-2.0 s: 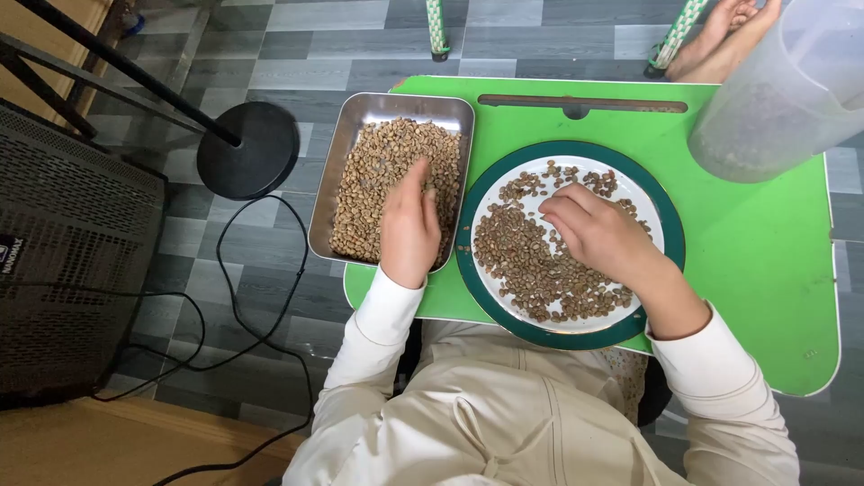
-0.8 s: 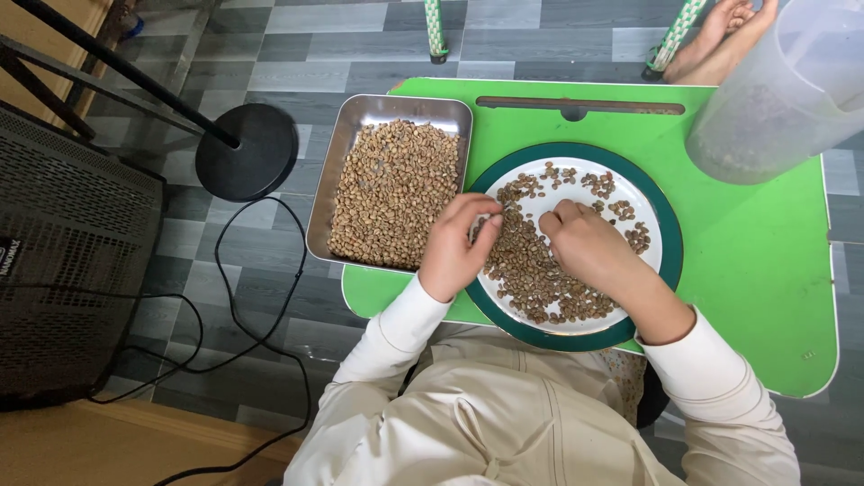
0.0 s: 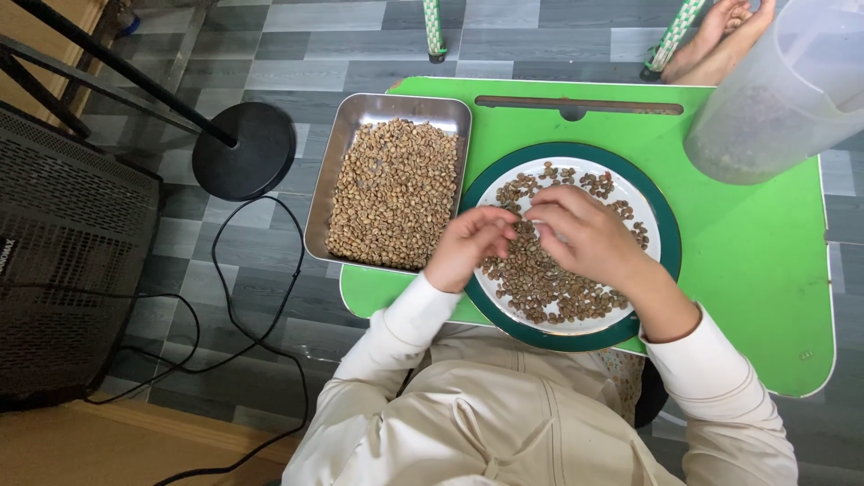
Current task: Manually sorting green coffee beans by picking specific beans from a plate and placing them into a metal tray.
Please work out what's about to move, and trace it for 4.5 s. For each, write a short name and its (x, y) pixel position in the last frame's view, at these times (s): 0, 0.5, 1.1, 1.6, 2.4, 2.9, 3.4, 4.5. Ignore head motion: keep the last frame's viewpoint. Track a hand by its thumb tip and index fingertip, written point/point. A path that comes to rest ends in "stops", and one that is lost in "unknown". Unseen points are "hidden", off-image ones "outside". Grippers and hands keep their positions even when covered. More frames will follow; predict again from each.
pinch of green coffee beans: (514, 224) (404, 191) hidden hidden hidden hidden hidden hidden
pinch of green coffee beans: hidden hidden (521, 215) (525, 222) (426, 187) hidden hidden hidden
pinch of green coffee beans: hidden hidden hidden hidden (531, 224) (521, 224) (425, 192) hidden
left hand: (499, 225)/(513, 213) (407, 193)/(409, 182) (514, 229)/(512, 217) (512, 225)/(524, 220) (440, 192)/(437, 175) (510, 220)/(521, 219) (437, 190)/(437, 179) (516, 237)/(525, 226)
right hand: (544, 223)/(530, 215) (552, 237)/(541, 235) (545, 227)/(538, 227) (546, 226)/(536, 225) (544, 223)/(537, 226) (537, 229)/(530, 218) (537, 237)/(533, 230) (533, 228)/(522, 232)

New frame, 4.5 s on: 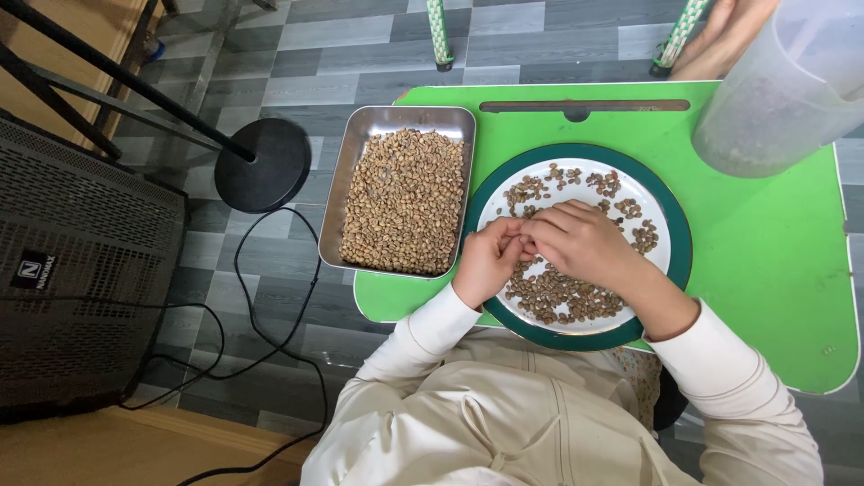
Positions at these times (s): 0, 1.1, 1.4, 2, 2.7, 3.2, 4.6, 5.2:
pinch of green coffee beans: (521, 234) (432, 200) hidden hidden hidden hidden hidden hidden
pinch of green coffee beans: hidden hidden hidden (528, 226) (407, 186) hidden hidden hidden
left hand: (522, 237)/(530, 226) (433, 202)/(434, 194) (488, 232)/(491, 215) (519, 239)/(519, 236) (408, 198)/(418, 183) (499, 249)/(498, 248) (482, 234)/(474, 215) (553, 219)/(561, 213)
right hand: (537, 228)/(526, 232) (518, 296)/(495, 270) (561, 252)/(558, 247) (548, 233)/(544, 216) (544, 235)/(539, 215) (546, 233)/(540, 217) (540, 242)/(523, 235) (567, 223)/(561, 222)

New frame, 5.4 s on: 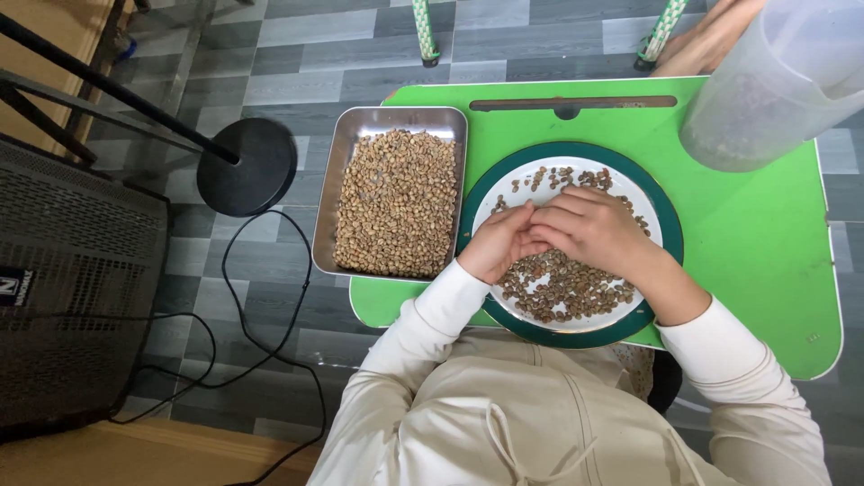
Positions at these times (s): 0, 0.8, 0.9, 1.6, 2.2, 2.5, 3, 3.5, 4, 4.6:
pinch of green coffee beans: (528, 224) (522, 226) (529, 223) (536, 229) (498, 212) (435, 198) hidden hidden hidden hidden
left hand: (525, 204)/(545, 213) (528, 236)/(530, 220) (534, 230)/(539, 214) (535, 222)/(554, 216) (492, 197)/(520, 180) (421, 173)/(453, 158) (538, 269)/(534, 254) (534, 260)/(540, 246) (525, 249)/(530, 250) (508, 227)/(524, 223)
right hand: (532, 225)/(530, 218) (562, 229)/(560, 226) (561, 221)/(561, 223) (569, 211)/(551, 211) (584, 197)/(572, 197) (588, 202)/(569, 193) (524, 177)/(503, 170) (597, 245)/(594, 222) (565, 230)/(566, 227) (553, 234)/(550, 222)

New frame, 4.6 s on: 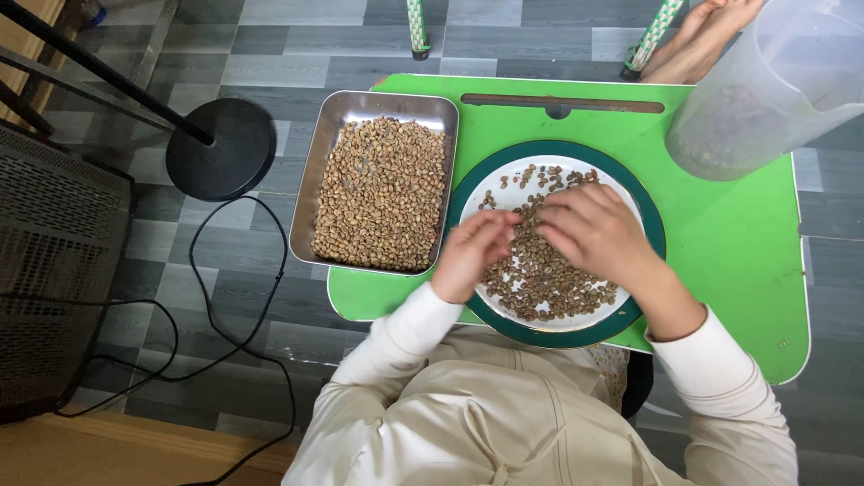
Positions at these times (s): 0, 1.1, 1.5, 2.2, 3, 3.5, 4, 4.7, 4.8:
pinch of green coffee beans: (513, 224) (523, 237) (523, 242) (519, 244) (525, 235) (524, 239) (425, 195) hidden hidden
left hand: (498, 218)/(515, 216) (516, 235)/(529, 222) (522, 247)/(530, 233) (521, 239)/(526, 248) (515, 233)/(529, 227) (514, 239)/(528, 234) (436, 193)/(437, 181) (524, 243)/(535, 231) (523, 243)/(534, 234)
right hand: (543, 227)/(541, 215) (536, 234)/(531, 231) (538, 235)/(533, 230) (551, 221)/(539, 216) (542, 233)/(539, 224) (537, 239)/(532, 225) (534, 233)/(522, 228) stops

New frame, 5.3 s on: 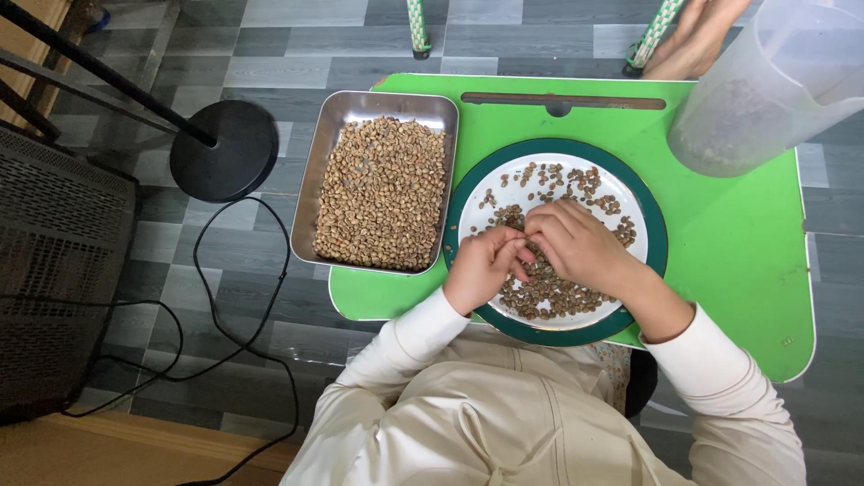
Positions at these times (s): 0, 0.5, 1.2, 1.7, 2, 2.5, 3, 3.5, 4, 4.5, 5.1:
pinch of green coffee beans: (522, 242) (486, 212) hidden hidden hidden hidden hidden hidden hidden hidden hidden
pinch of green coffee beans: hidden hidden (522, 247) (431, 187) hidden hidden hidden hidden hidden hidden hidden
pinch of green coffee beans: hidden hidden hidden hidden (527, 229) (517, 236) (410, 195) hidden hidden hidden hidden
pinch of green coffee beans: hidden hidden hidden hidden hidden hidden (523, 228) (514, 231) (399, 192) hidden hidden
left hand: (521, 243)/(529, 245) (492, 221)/(496, 200) (517, 255)/(528, 250) (438, 191)/(438, 174) (495, 221)/(495, 195) (513, 236)/(525, 222) (420, 190)/(419, 168) (505, 221)/(521, 211) (413, 189)/(409, 176) (520, 254)/(521, 235) (517, 240)/(519, 238)
right hand: (534, 229)/(526, 228) (539, 233)/(531, 228) (529, 241)/(526, 243) (535, 234)/(527, 225) (537, 230)/(529, 231) (534, 235)/(520, 232) (543, 228)/(524, 229) (533, 230)/(514, 231) (547, 252)/(544, 227) (550, 218)/(543, 209) (542, 219)/(540, 215)

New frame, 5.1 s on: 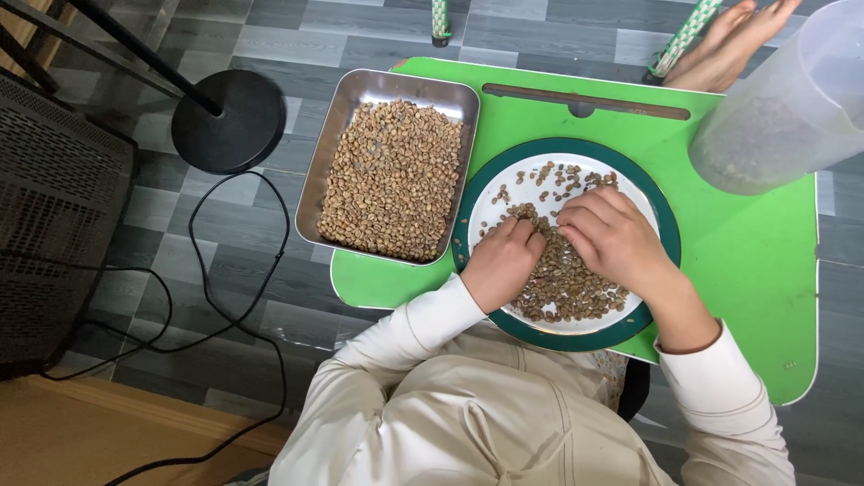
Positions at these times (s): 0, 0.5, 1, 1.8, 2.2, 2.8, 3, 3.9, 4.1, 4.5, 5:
pinch of green coffee beans: (539, 235) (538, 236) (545, 252) (479, 197) hidden hidden hidden hidden hidden hidden hidden
pinch of green coffee beans: hidden hidden hidden hidden (550, 245) (536, 235) (537, 242) (506, 219) (506, 215) hidden hidden
left hand: (531, 242)/(533, 241) (534, 249)/(530, 246) (543, 260)/(547, 274) (487, 201)/(492, 187) (516, 223)/(515, 207) (526, 235)/(540, 216) (532, 246)/(548, 230) (509, 220)/(513, 193) (504, 215)/(511, 197) (519, 229)/(530, 214) (535, 237)/(539, 234)
right hand: (561, 224)/(559, 220) (564, 222)/(562, 220) (582, 227)/(582, 219) (559, 252)/(562, 230) (556, 250)/(558, 244) (549, 240)/(539, 237) (549, 242)/(541, 235) (559, 228)/(549, 223) (559, 226)/(549, 223) (593, 209)/(573, 208) (573, 220)/(560, 216)

